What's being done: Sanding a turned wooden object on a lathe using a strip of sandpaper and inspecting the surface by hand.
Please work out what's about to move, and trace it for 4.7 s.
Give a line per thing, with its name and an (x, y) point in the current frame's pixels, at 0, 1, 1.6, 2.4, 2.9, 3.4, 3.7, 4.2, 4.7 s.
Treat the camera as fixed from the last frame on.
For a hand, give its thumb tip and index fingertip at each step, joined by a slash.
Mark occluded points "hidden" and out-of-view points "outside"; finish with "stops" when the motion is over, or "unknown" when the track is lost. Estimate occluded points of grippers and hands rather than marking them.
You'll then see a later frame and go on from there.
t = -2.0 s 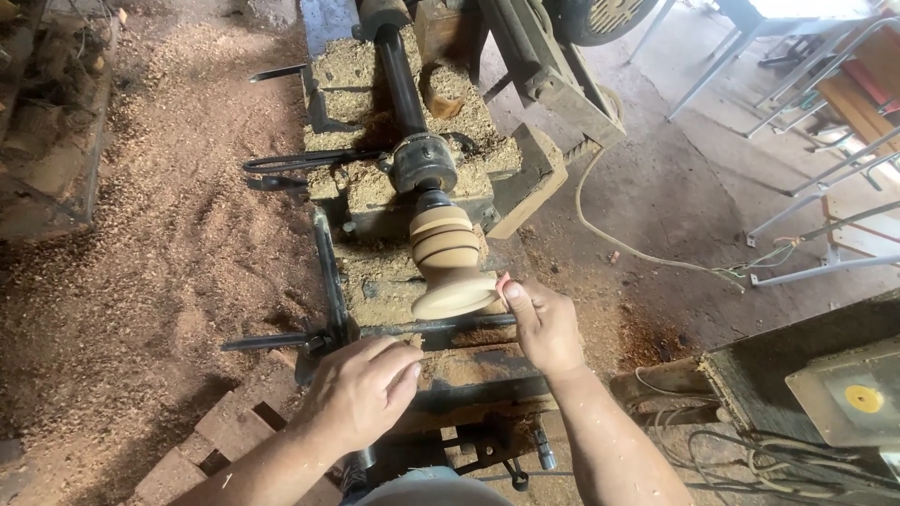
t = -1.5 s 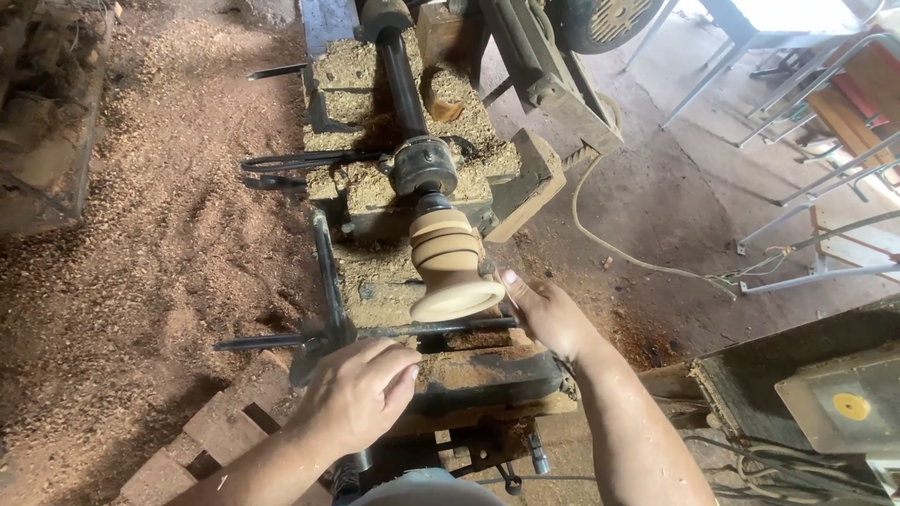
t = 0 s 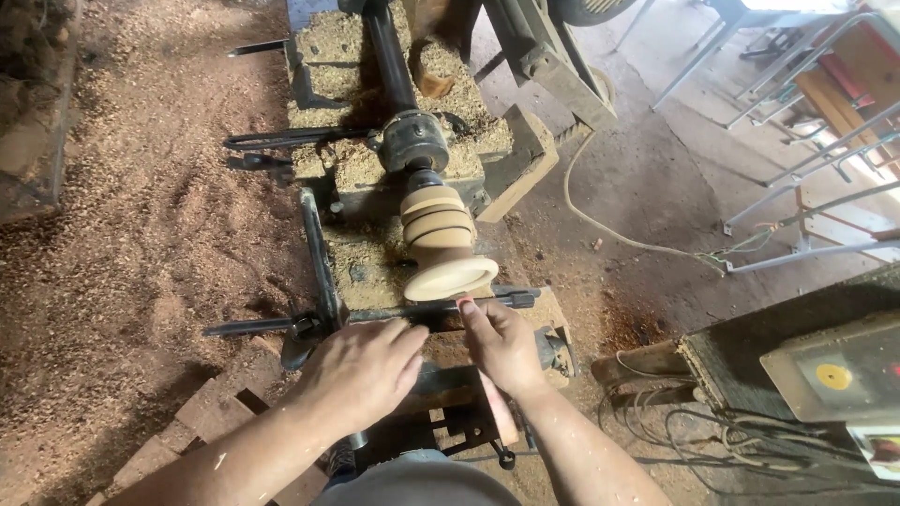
reddish sandpaper strip: (492, 391) (459, 373) (457, 367) (466, 360) (469, 359) (464, 351) (462, 354) (459, 366) (476, 362)
left hand: (418, 360)/(425, 328) (433, 355)/(455, 334) (439, 353)/(469, 307) (451, 350)/(479, 314) (454, 352)/(487, 309) (453, 360)/(469, 329) (453, 366)/(476, 326) (448, 368)/(479, 314) (471, 368)/(477, 321)
right hand: (467, 307)/(470, 338) (468, 289)/(464, 313) (475, 289)/(465, 311) (481, 292)/(467, 309) (483, 295)/(472, 310) (474, 294)/(474, 319) (481, 293)/(471, 320) (476, 297)/(457, 308) (503, 310)/(493, 304)

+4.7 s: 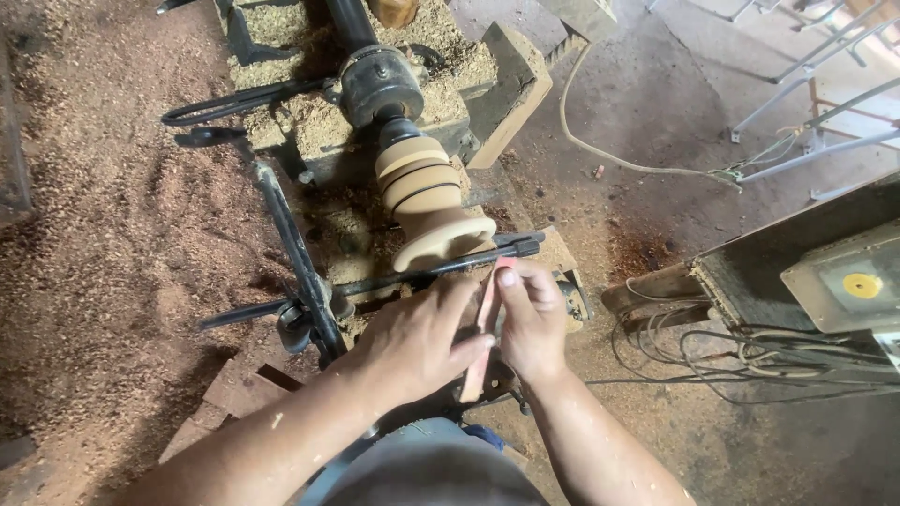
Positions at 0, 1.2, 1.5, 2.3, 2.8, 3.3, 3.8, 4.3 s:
reddish sandpaper strip: (485, 329) (413, 350) (409, 339) (383, 327) (384, 305) (390, 306) (414, 285) (432, 279)
left hand: (481, 336)/(481, 284) (440, 325)/(450, 320) (431, 316)/(446, 299) (396, 332)/(413, 300) (389, 322)/(389, 308) (380, 333)/(392, 307) (394, 318)/(409, 290) (414, 321)/(409, 297)
right hand: (509, 269)/(497, 263) (446, 297)/(449, 267) (452, 284)/(446, 263) (411, 321)/(434, 271) (392, 335)/(431, 272) (402, 341)/(437, 276) (411, 331)/(443, 269) (430, 325)/(462, 266)

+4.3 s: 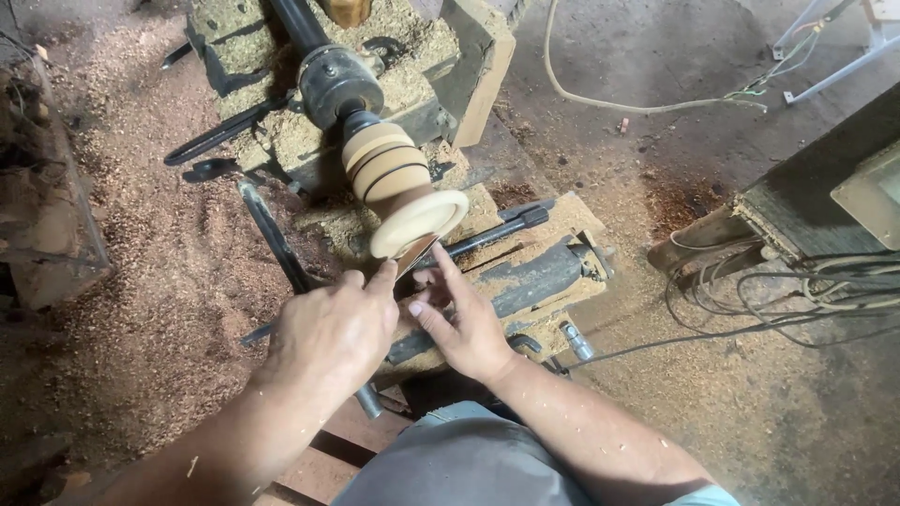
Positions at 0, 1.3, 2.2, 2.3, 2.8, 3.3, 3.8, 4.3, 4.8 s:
reddish sandpaper strip: (406, 261) (397, 263) (388, 272) (389, 271) (389, 271) (394, 306) (395, 304) (390, 349) (353, 363)
left hand: (389, 304)/(388, 282) (376, 301)/(383, 269) (369, 310)/(380, 311) (370, 311)/(379, 310) (374, 310)/(384, 312) (403, 316)/(399, 328) (400, 314)/(404, 328) (392, 345)/(413, 344) (329, 394)/(352, 387)
right hand: (415, 307)/(438, 244) (415, 251)/(420, 251) (416, 281)/(412, 239) (413, 282)/(409, 241) (413, 290)/(410, 239) (423, 290)/(411, 229) (423, 292)/(414, 231) (416, 295)/(419, 262) (384, 350)/(387, 321)

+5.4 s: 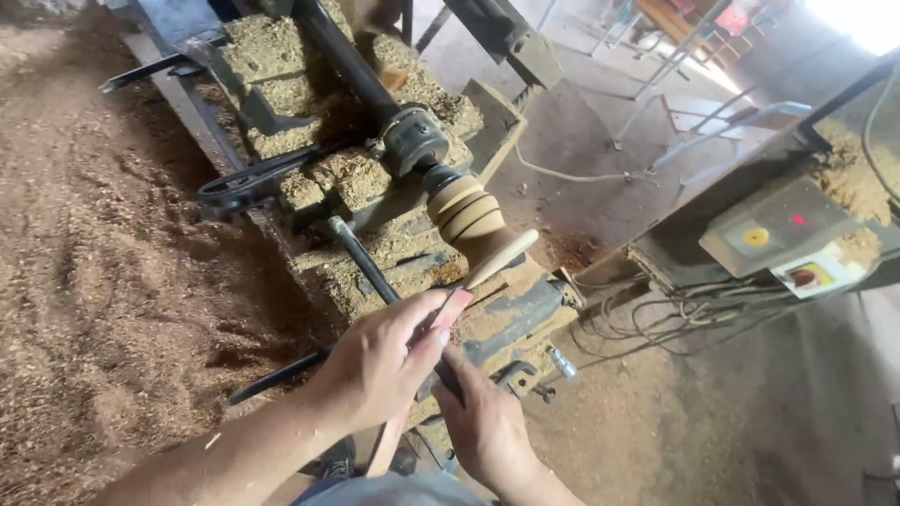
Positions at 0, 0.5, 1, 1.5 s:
reddish sandpaper strip: (419, 377) (366, 290) (308, 303) (207, 449)
left hand: (443, 329)/(458, 287) (389, 239)/(390, 249) (339, 260)/(337, 274) (244, 409)/(251, 422)
right hand: (437, 390)/(440, 341) (436, 382)/(443, 388) (434, 380)/(447, 394) (431, 387)/(449, 402)

